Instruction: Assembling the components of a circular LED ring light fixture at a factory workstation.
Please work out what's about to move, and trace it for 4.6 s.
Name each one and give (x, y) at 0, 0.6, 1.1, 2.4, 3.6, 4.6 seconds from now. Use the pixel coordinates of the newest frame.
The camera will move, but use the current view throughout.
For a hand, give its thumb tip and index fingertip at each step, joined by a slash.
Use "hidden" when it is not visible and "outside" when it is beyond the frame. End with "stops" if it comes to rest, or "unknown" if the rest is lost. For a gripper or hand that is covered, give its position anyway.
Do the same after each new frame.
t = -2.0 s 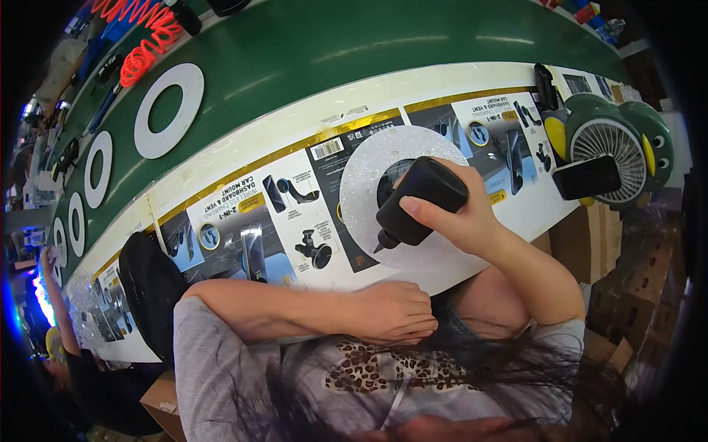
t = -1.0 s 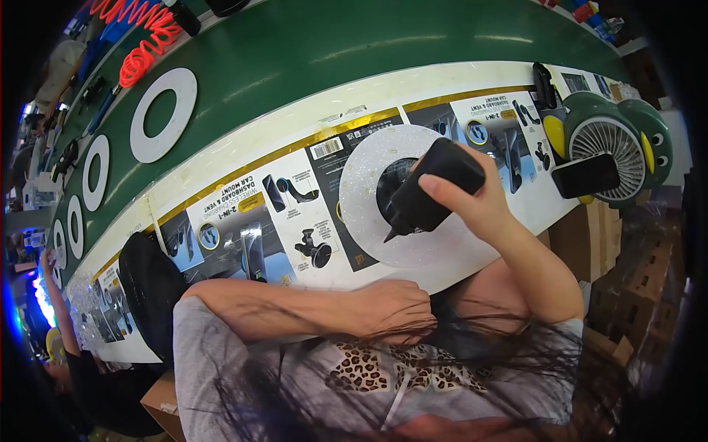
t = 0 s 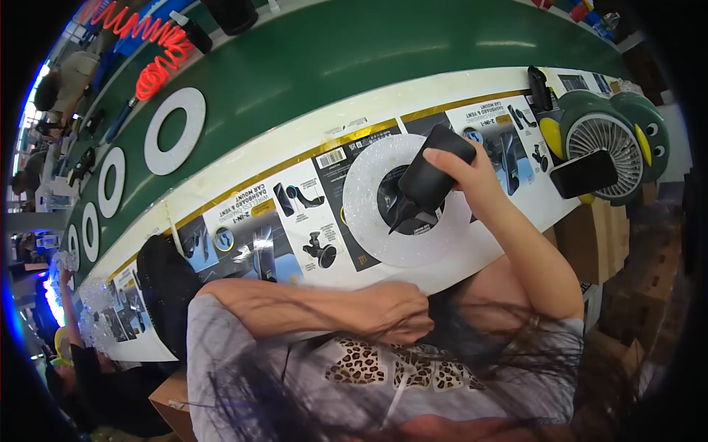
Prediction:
black glue squeeze bottle: (435, 171) (536, 103) (576, 101) (585, 150) (574, 158) (574, 176)
left hand: (416, 334)/(421, 329) (390, 354)/(404, 349) (176, 364)/(172, 364) (182, 371)/(180, 370) (194, 373)/(193, 371) (179, 372)/(182, 365)
right hand: (431, 154)/(428, 152) (561, 100)/(539, 107) (585, 123)/(561, 100) (574, 159)/(603, 154) (559, 168)/(592, 152) (544, 178)/(586, 160)

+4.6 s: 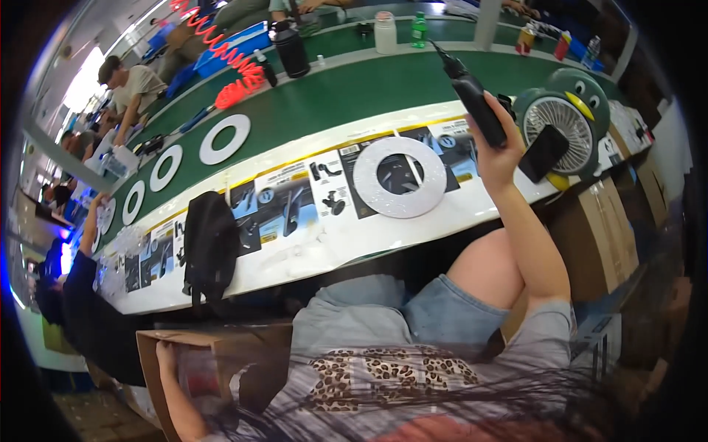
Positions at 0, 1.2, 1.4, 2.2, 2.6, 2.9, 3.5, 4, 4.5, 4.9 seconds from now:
black glue squeeze bottle: (479, 107) (504, 103) (513, 114) (535, 137) (529, 143) (523, 141) (511, 143) (507, 146) stops
scrap of white paper: hidden (86, 259) (204, 159) (396, 158) (433, 129) (474, 108) (465, 105) (458, 103) stops
left hand: (168, 347)/(173, 343) (98, 292)/(93, 280) (193, 218)/(202, 200) (393, 147)/(403, 143) (425, 116)/(424, 106) (459, 94)/(460, 96) (453, 93)/(456, 97) (446, 92)/(450, 97) stops
right hand: (463, 117)/(478, 91) (486, 114)/(508, 88) (500, 124)/(520, 99) (524, 149)/(538, 125) (530, 150)/(523, 140) (526, 149)/(517, 138) (513, 155)/(512, 134) (500, 164)/(507, 135) stops

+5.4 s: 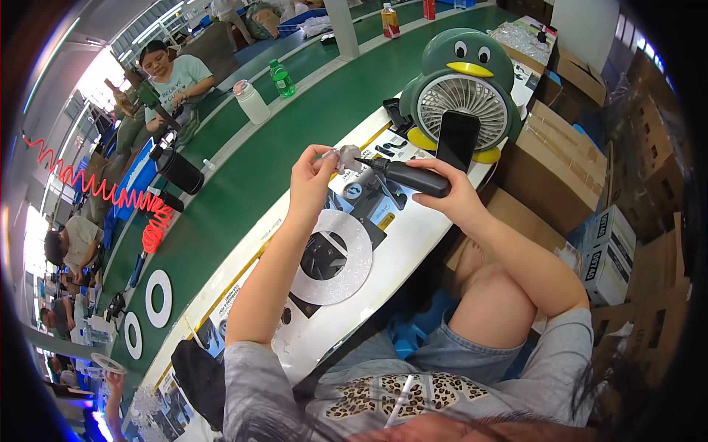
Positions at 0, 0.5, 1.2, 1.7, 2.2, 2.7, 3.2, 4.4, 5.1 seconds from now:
black glue squeeze bottle: (413, 178) (413, 178) (420, 158) (412, 153) stops
scrap of white paper: (346, 158) (347, 158) (349, 168) (355, 183) (361, 183) (378, 209) (392, 236) (331, 253) (338, 246)
left hand: (334, 155)/(335, 153) (335, 154)/(337, 153) (330, 158)/(333, 158) (341, 183)/(342, 179) (358, 192)/(355, 189) (368, 209)/(370, 207) (382, 231)/(384, 230) (328, 262)/(329, 256) (337, 259)/(342, 253)
right hand: (416, 199)/(407, 166) (417, 199)/(409, 167) (422, 184)/(419, 148) (414, 176)/(412, 142) (415, 173)/(413, 140) stops

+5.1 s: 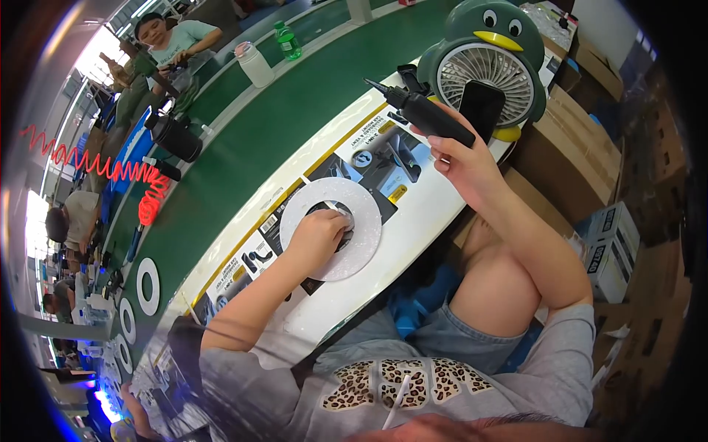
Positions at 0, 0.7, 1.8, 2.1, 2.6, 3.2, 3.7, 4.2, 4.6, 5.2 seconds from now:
black glue squeeze bottle: (433, 119) (352, 120) (353, 123) stops
scrap of white paper: (344, 218) (346, 242) (348, 239) (354, 235) (347, 227) (346, 181) (357, 190) (318, 179) (334, 218) (336, 196)
left hand: (342, 232)/(348, 226) (341, 243)/(346, 242) (342, 247)/(348, 244) (349, 231)/(355, 228) (340, 230)/(344, 227) (336, 195)/(345, 184) (346, 198)/(354, 191) (301, 183)/(308, 175) (326, 226)/(332, 216) (327, 217)/(336, 202)
right hand: (432, 143)/(430, 104) (350, 131)/(353, 115) (351, 134)/(356, 117) stops

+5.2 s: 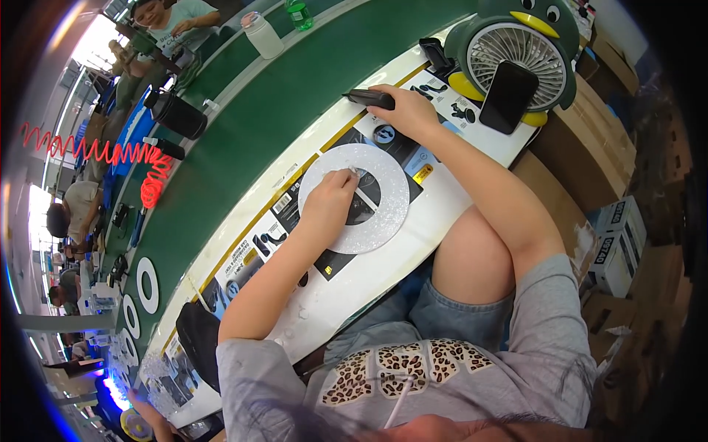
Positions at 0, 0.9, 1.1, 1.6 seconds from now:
scrap of white paper: (354, 173) (354, 182) (369, 171) (397, 278)
left hand: (344, 196)/(353, 180) (348, 187)/(357, 182) (358, 179)/(365, 172) (372, 294)/(390, 284)

